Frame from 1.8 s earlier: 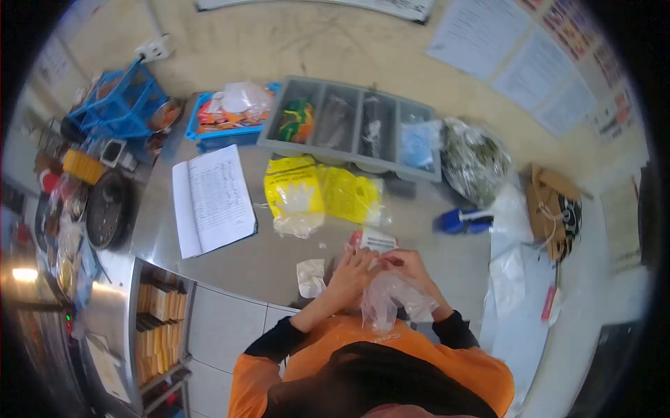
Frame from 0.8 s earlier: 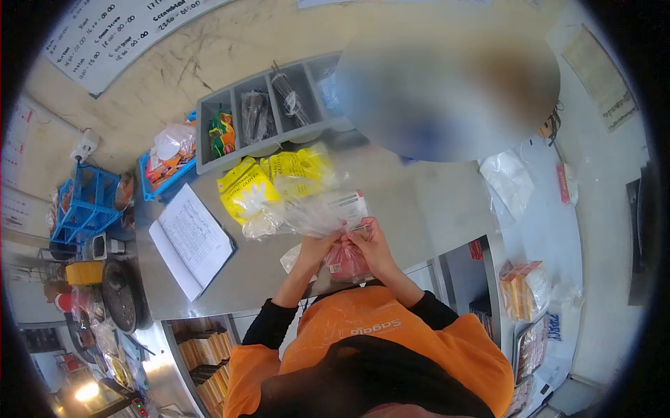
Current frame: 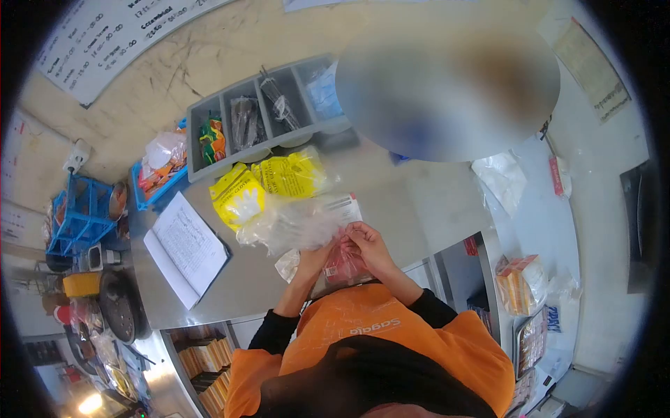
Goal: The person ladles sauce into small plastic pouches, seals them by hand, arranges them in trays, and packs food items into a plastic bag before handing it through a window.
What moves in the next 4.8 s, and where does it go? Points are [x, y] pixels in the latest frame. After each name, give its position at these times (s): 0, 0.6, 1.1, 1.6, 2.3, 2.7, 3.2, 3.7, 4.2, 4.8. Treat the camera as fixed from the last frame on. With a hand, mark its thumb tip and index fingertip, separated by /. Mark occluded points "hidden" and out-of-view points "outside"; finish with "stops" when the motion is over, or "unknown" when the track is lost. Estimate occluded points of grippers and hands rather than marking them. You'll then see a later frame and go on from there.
clear plastic bag of red cartons: [343, 254] [343, 245] [402, 291] [464, 282] [517, 246] [528, 219] [550, 223] stops
clear plastic bag of orange and white cartons: [520, 285] [520, 285] [525, 290] [531, 293] [562, 258] [567, 220] [569, 226] stops
small clear zip pouch: hidden hidden hidden hidden hidden hidden hidden hidden [533, 400] outside
left hand: [335, 235]/[333, 226] [334, 246]/[336, 231] [393, 296]/[396, 277] [478, 288]/[476, 264] [545, 232]/[540, 229] [547, 214]/[540, 215] [555, 258]/[555, 240] [540, 415]/[541, 413] [533, 401]/[533, 401] outside
right hand: [350, 232]/[347, 232] [374, 245]/[376, 235] [518, 304]/[510, 294] [517, 294]/[511, 288] [591, 248]/[590, 246] [586, 222]/[590, 218] [467, 380]/[461, 379] outside outside outside

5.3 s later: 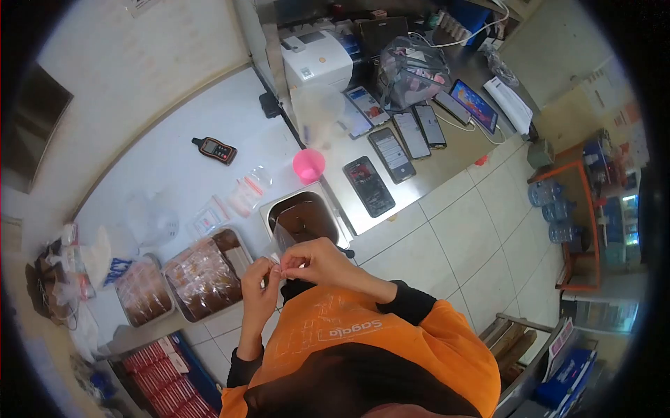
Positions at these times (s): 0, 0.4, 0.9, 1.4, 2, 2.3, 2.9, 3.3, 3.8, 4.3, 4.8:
black-handled ladle: [337, 247] [337, 247] [337, 247] [337, 247] [327, 244] [322, 239] [335, 227] [334, 185] [319, 204] [308, 235] [330, 196]
small clear zip pouch: [277, 254] [296, 264] [292, 282] [304, 327] [279, 310] [278, 311] [271, 278] [279, 232] [282, 226] [277, 225] [272, 228]
left hand: [278, 268]/[277, 275] [304, 273]/[305, 279] [281, 291]/[279, 291] [297, 304]/[298, 308] [288, 318]/[282, 301] [294, 320]/[279, 304] [290, 281]/[262, 270] [295, 230]/[264, 219] [298, 225]/[267, 214] [293, 224]/[265, 214] [285, 227]/[257, 220]
right hand: [286, 273]/[286, 266] [308, 276]/[317, 271] [305, 273]/[311, 271] [323, 330]/[311, 328] [344, 258]/[342, 249] [345, 233]/[335, 236] [370, 214]/[358, 219] [402, 178]/[382, 180] [401, 201]/[376, 203] [370, 260]/[356, 249] [379, 203]/[365, 203]

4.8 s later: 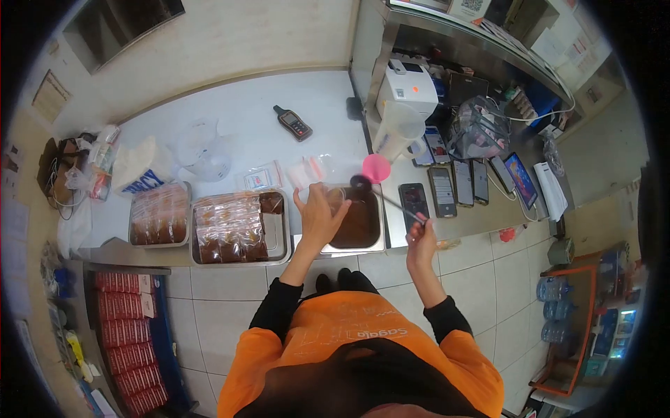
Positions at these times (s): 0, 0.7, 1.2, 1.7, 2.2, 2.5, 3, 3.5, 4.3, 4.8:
black-handled ladle: [387, 200] [363, 230] stops
small clear zip pouch: [334, 200] [319, 235] [274, 240] [261, 205] [272, 206] stops
small clear zip pouch: hidden hidden hidden hidden hidden [309, 170] [314, 165] [336, 219] [361, 254] [347, 286]
left hand: [348, 202]/[326, 186] [305, 227]/[306, 232] [261, 233]/[260, 234] [256, 208]/[256, 207] [261, 178]/[257, 175] [311, 164]/[307, 163] [309, 170]/[307, 169] [334, 226]/[332, 232] [361, 256]/[362, 252] [356, 288]/[355, 275]
right hand: [429, 217]/[417, 214] [328, 222]/[326, 219] [284, 225]/[285, 223] [263, 204]/[265, 203] [276, 186]/[289, 176] [317, 194]/[329, 195] [324, 173]/[329, 169] [338, 226]/[339, 228] [362, 253]/[369, 259] [354, 300]/[347, 290]

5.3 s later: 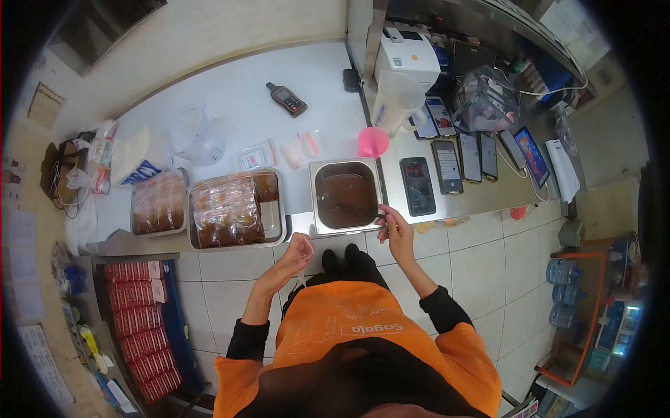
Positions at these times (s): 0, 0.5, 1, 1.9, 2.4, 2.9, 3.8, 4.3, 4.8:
black-handled ladle: [358, 212] [364, 211] [374, 193] [377, 168] [370, 183] [379, 192] [369, 213] stops
small clear zip pouch: [301, 256] [298, 249] [302, 215] [334, 178] [331, 177] [319, 184] [279, 233] [261, 188] [266, 186]
left hand: [307, 261]/[310, 246] [311, 258]/[295, 237] [318, 220]/[297, 200] [352, 182]/[327, 161] [349, 179]/[324, 163] [338, 186]/[312, 171] [278, 234]/[278, 234] [249, 184]/[246, 182] [260, 164]/[254, 161]
right hand: [388, 216]/[383, 205] [394, 201]/[381, 206] [426, 189]/[410, 190] [460, 185]/[434, 179] [431, 214]/[414, 202] [416, 194]/[402, 193] [287, 230]/[287, 226] [268, 177]/[277, 174] [288, 202]/[297, 199]

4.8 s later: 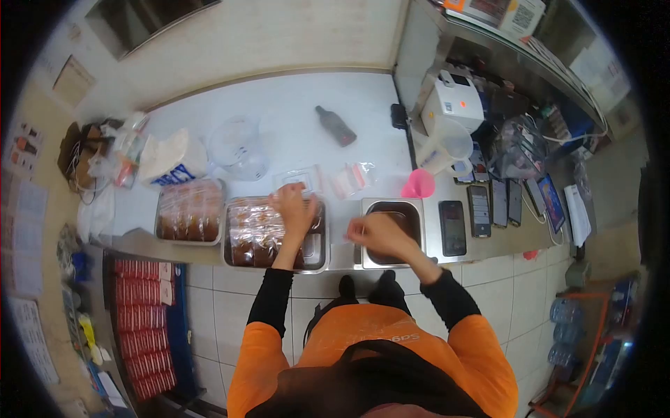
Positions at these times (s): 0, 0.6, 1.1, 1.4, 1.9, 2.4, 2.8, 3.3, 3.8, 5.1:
black-handled ladle: [408, 250] [408, 250] [408, 250] [408, 250] [408, 250] [408, 250] [408, 250] [408, 251] [404, 247] [435, 204]
small clear zip pouch: hidden [346, 181] [362, 240] [362, 256] [357, 258] [372, 278] [370, 309] [348, 287] [349, 283] [398, 216]
left hand: [315, 193]/[309, 189] [344, 173]/[341, 171] [367, 235]/[359, 238] [360, 256]/[357, 263] [361, 265]/[357, 275] [360, 282]/[365, 275] [381, 300]/[383, 294] [355, 292]/[353, 284] [360, 290]/[351, 274] [413, 223]/[392, 198]
right hand: [348, 237]/[355, 235] [407, 238]/[406, 231] [368, 242]/[373, 239] [375, 265]/[376, 261] [370, 268]/[375, 272] [370, 267]/[375, 271] [380, 323]/[363, 318] [432, 261]/[428, 255] [436, 243]/[425, 248] [508, 227]/[491, 224]

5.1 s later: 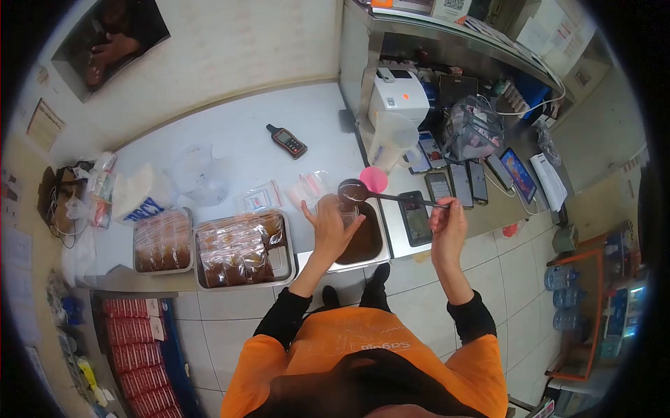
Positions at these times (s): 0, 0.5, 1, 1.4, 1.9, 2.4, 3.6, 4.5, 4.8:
clear plastic bag of red cartons: [99, 213] [99, 213] [99, 213] [99, 213] [99, 213] [99, 213] [99, 213] [96, 231] [99, 231]
black-handled ladle: [389, 198] [381, 224] [385, 193] [385, 231] [385, 231] hidden hidden hidden hidden
small clear zip pouch: [347, 213] [346, 215] [344, 216] [330, 250] [228, 321] [173, 308] [246, 279] hidden hidden
left hand: [362, 217]/[337, 197] [362, 216]/[338, 199] [360, 215]/[330, 204] [351, 246]/[317, 244] [216, 325]/[217, 325] [169, 313]/[169, 309] [86, 221]/[84, 215] [90, 232]/[90, 228] [93, 231]/[94, 228]
right hand: [457, 200]/[439, 202] [423, 270]/[414, 253] [451, 200]/[435, 202] [357, 265]/[357, 245] [231, 310]/[228, 307] [178, 306]/[177, 303] [242, 272]/[253, 276] [200, 311]/[207, 313] [201, 314]/[205, 315]

